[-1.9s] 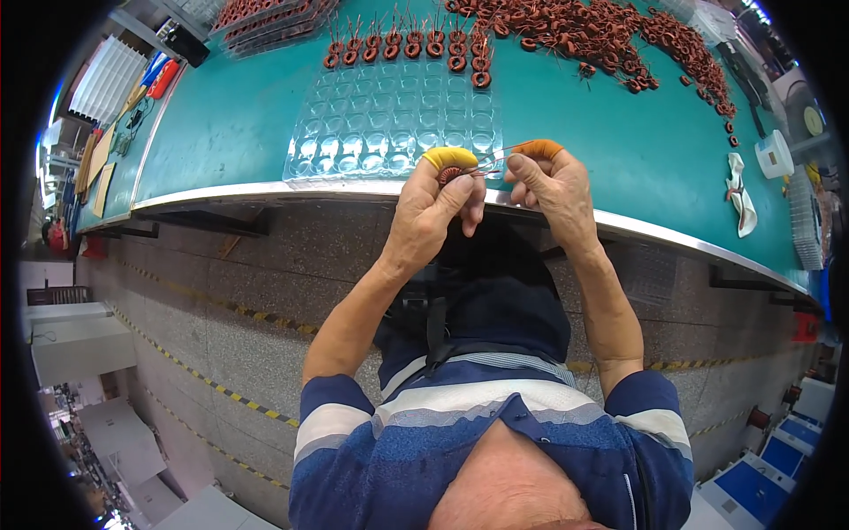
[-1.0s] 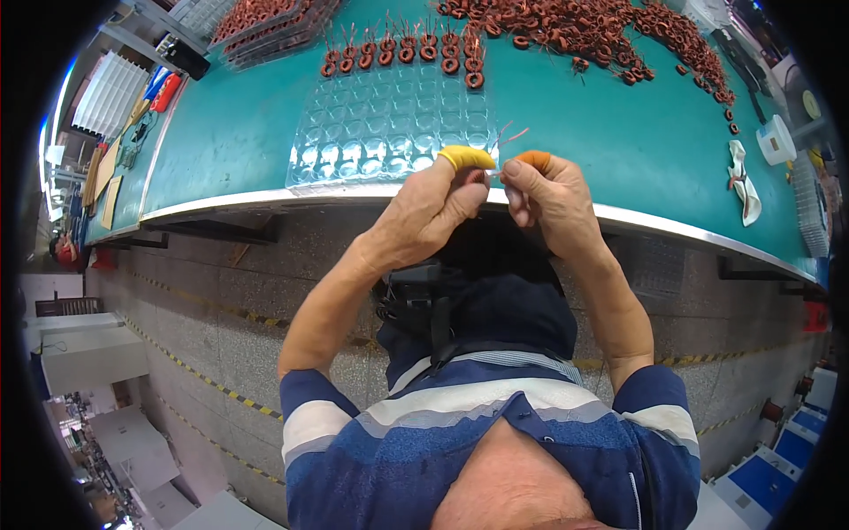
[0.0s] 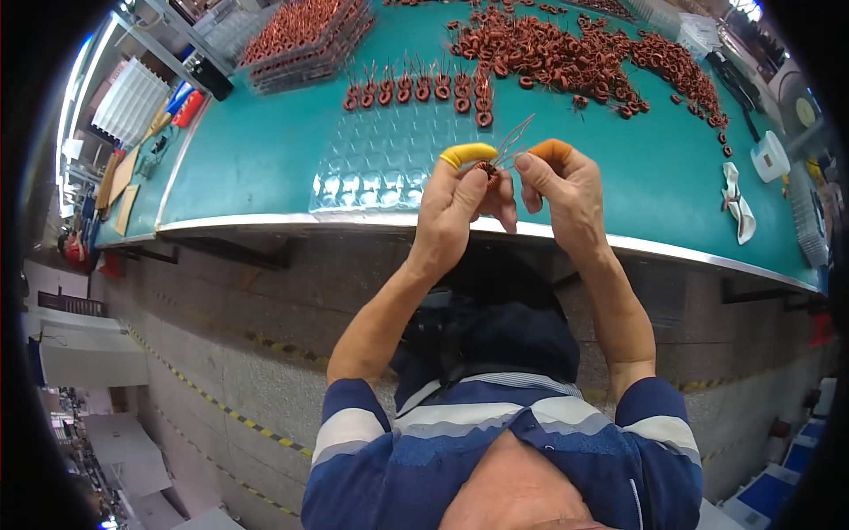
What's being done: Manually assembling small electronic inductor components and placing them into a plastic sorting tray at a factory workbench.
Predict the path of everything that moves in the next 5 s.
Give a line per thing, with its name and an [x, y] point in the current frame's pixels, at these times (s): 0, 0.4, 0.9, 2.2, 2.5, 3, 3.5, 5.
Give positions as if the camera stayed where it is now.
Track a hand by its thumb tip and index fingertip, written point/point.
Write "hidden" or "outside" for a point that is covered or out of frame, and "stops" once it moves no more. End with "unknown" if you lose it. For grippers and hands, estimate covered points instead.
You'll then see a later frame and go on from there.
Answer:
copper-wound ring inductor: [486, 172] [478, 186] [457, 104] [442, 105] stops
copper-wound ring inductor: hidden hidden hidden [587, 107] [572, 107] [519, 128] [506, 151] [442, 138]
left hand: [478, 170]/[490, 152] [474, 178]/[491, 174] [451, 171]/[439, 151] [480, 227]/[477, 189] [508, 172]/[498, 141] [510, 138]/[522, 140] [520, 166]/[518, 149] [460, 155]/[463, 139]
right hand: [519, 156]/[518, 167] [492, 170]/[490, 174] [461, 85]/[465, 88] [601, 115]/[602, 104] [601, 104]/[596, 95] [536, 137]/[528, 119] [525, 144]/[517, 158] [509, 124]/[497, 146]

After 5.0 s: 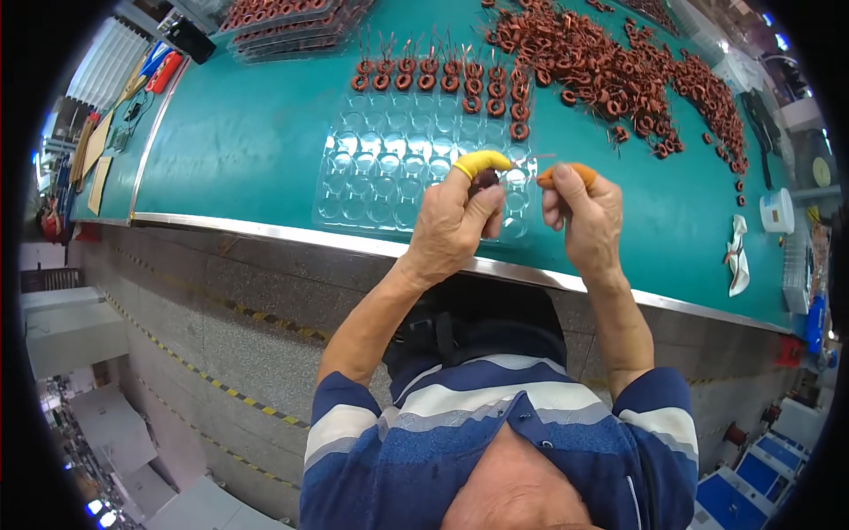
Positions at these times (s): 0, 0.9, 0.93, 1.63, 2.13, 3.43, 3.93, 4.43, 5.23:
copper-wound ring inductor: [486, 179] [482, 192] [480, 189] [486, 193] [491, 196] [438, 94] [447, 101] stops
copper-wound ring inductor: hidden hidden hidden hidden hidden hidden [586, 124] [512, 140] [505, 148]
left hand: [498, 193]/[502, 169] [486, 187]/[502, 184] [486, 186]/[503, 182] [486, 225]/[487, 206] [493, 207]/[495, 179] [437, 86]/[433, 80] [526, 139]/[525, 93] [509, 131]/[515, 139] [518, 161]/[509, 132]
right hand: [560, 167]/[538, 182] [519, 181]/[516, 180] [519, 178]/[516, 178] [510, 179]/[504, 198] [520, 177]/[517, 193] [621, 132]/[626, 128] [619, 117]/[597, 120] [534, 141]/[524, 121] [531, 159]/[536, 156]

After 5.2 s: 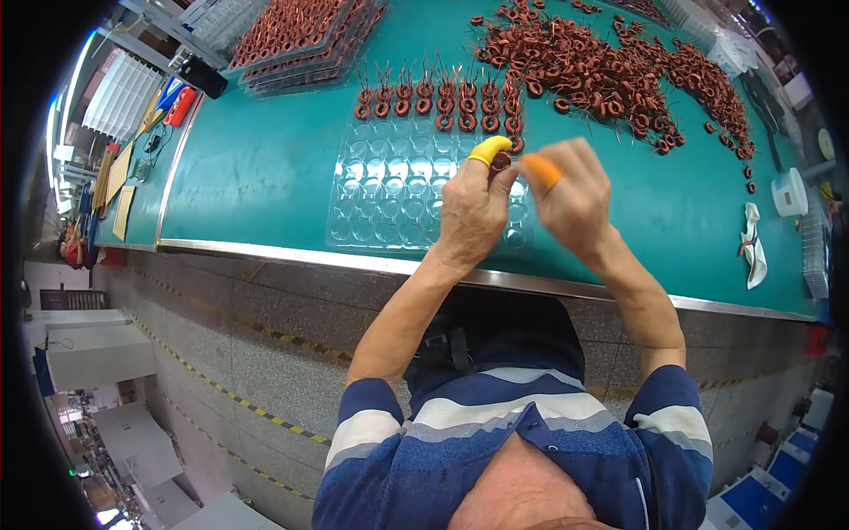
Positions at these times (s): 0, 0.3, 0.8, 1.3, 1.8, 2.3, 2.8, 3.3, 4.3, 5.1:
copper-wound ring inductor: [500, 162] [499, 159] [477, 152] [484, 160] [494, 168] [491, 172] [468, 163] [500, 180] [496, 182] [420, 109]
left hand: [515, 173]/[504, 146] [515, 166]/[511, 147] [492, 160]/[488, 133] [500, 170]/[495, 146] [513, 180]/[505, 153] [501, 175]/[504, 166] [479, 159]/[487, 156] [504, 200]/[500, 174] [501, 181]/[508, 170] [417, 103]/[414, 99]
right hand: [525, 170]/[529, 167] [529, 161]/[534, 157] [539, 150]/[518, 144] [511, 171]/[517, 172] [534, 153]/[522, 176] [525, 153]/[515, 166] [540, 140]/[531, 165] [521, 162]/[518, 181] [523, 157]/[517, 161] [577, 123]/[588, 108]

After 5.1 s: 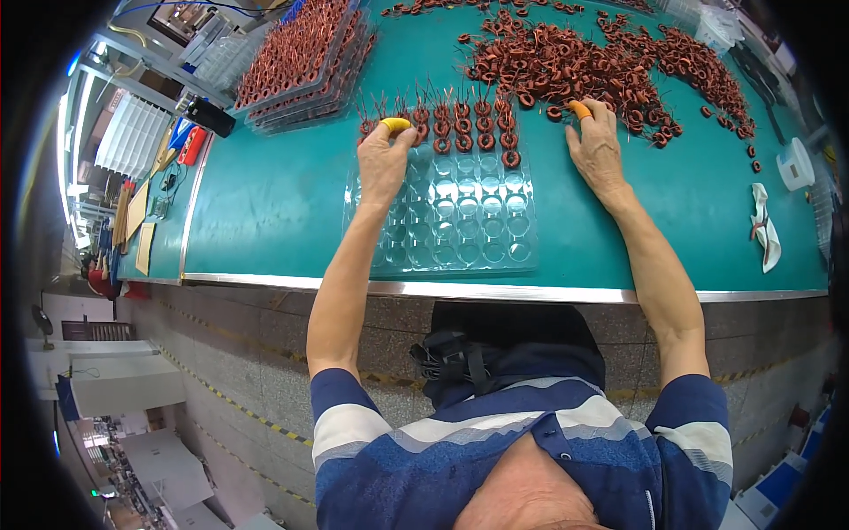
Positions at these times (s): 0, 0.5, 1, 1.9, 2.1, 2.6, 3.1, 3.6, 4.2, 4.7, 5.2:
copper-wound ring inductor: [554, 114] [554, 114] [554, 114] [556, 125] [535, 124] [550, 118] [470, 192] [463, 206] [433, 208] [447, 205] [455, 217]
left hand: [413, 130]/[410, 126] [411, 139]/[405, 130] [532, 444]/[551, 433] [453, 452]/[448, 438] [425, 229]/[441, 204] [502, 213]/[502, 195] [504, 199]/[494, 167] [494, 198]/[488, 180] [464, 187]/[474, 185] [476, 195]/[477, 178] [486, 214]/[481, 191]
right hand: [571, 129]/[579, 112] [574, 127]/[577, 111] [563, 130]/[556, 115] [562, 134]/[566, 125] [542, 135]/[542, 119] [570, 118]/[566, 114] [506, 164]/[498, 167] [507, 200]/[516, 203] [522, 172]/[505, 170] [511, 187]/[502, 186] [519, 187]/[509, 203]

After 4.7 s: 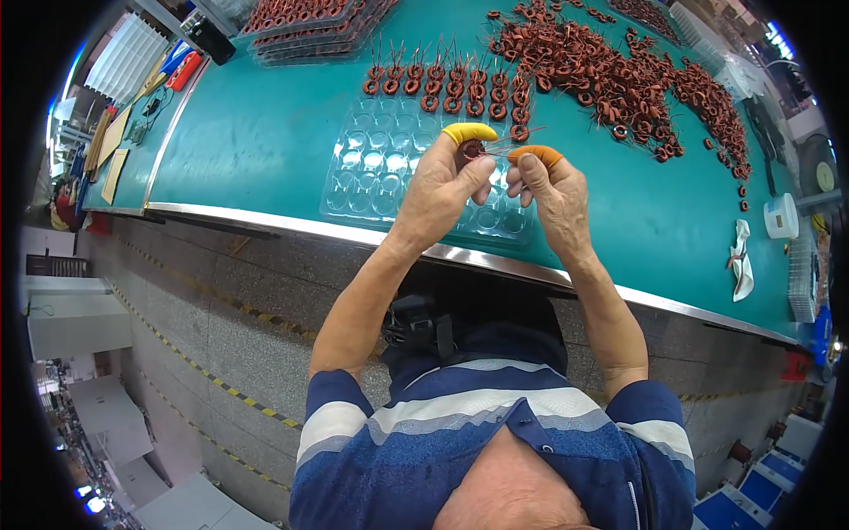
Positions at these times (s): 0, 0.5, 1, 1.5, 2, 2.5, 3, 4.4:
copper-wound ring inductor: [471, 150] [479, 164] [480, 185] [482, 193] [476, 185] [462, 172] [491, 197] [486, 198]
left hand: [489, 154]/[492, 138] [494, 176]/[492, 153] [495, 185]/[497, 184] [476, 174]/[498, 183] [485, 181]/[499, 181] [479, 171]/[485, 167] [496, 219]/[498, 186] [504, 197]/[503, 191]
right hand: [525, 155]/[510, 154] [533, 156]/[516, 171] [533, 167]/[521, 165] [523, 171]/[515, 170] [522, 184]/[521, 179] [543, 188]/[529, 199] [518, 182]/[508, 202] [519, 175]/[520, 164]

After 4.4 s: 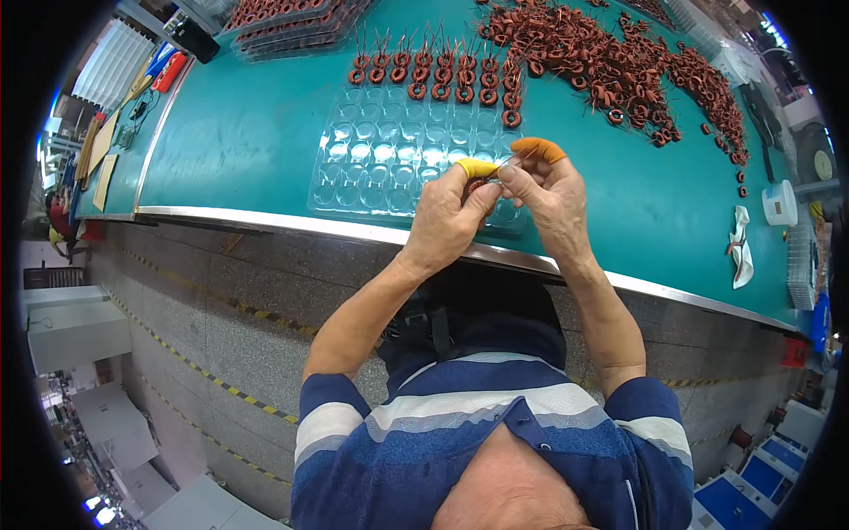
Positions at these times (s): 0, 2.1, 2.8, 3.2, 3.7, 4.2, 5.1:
copper-wound ring inductor: [479, 187] [396, 90] stops
copper-wound ring inductor: hidden hidden [622, 123] [598, 102] [516, 125] [509, 149] [515, 142]
left hand: [497, 186]/[496, 179] outside/[552, 522] [530, 173]/[548, 153] [539, 156]/[544, 124] [514, 116]/[523, 122] [531, 170]/[518, 133] [537, 156]/[535, 136]
right hand: [513, 163]/[513, 151] [602, 111]/[608, 111] [639, 99]/[636, 91] [629, 101]/[622, 90] [556, 132]/[553, 100] [534, 134]/[527, 127] [557, 146]/[564, 145]

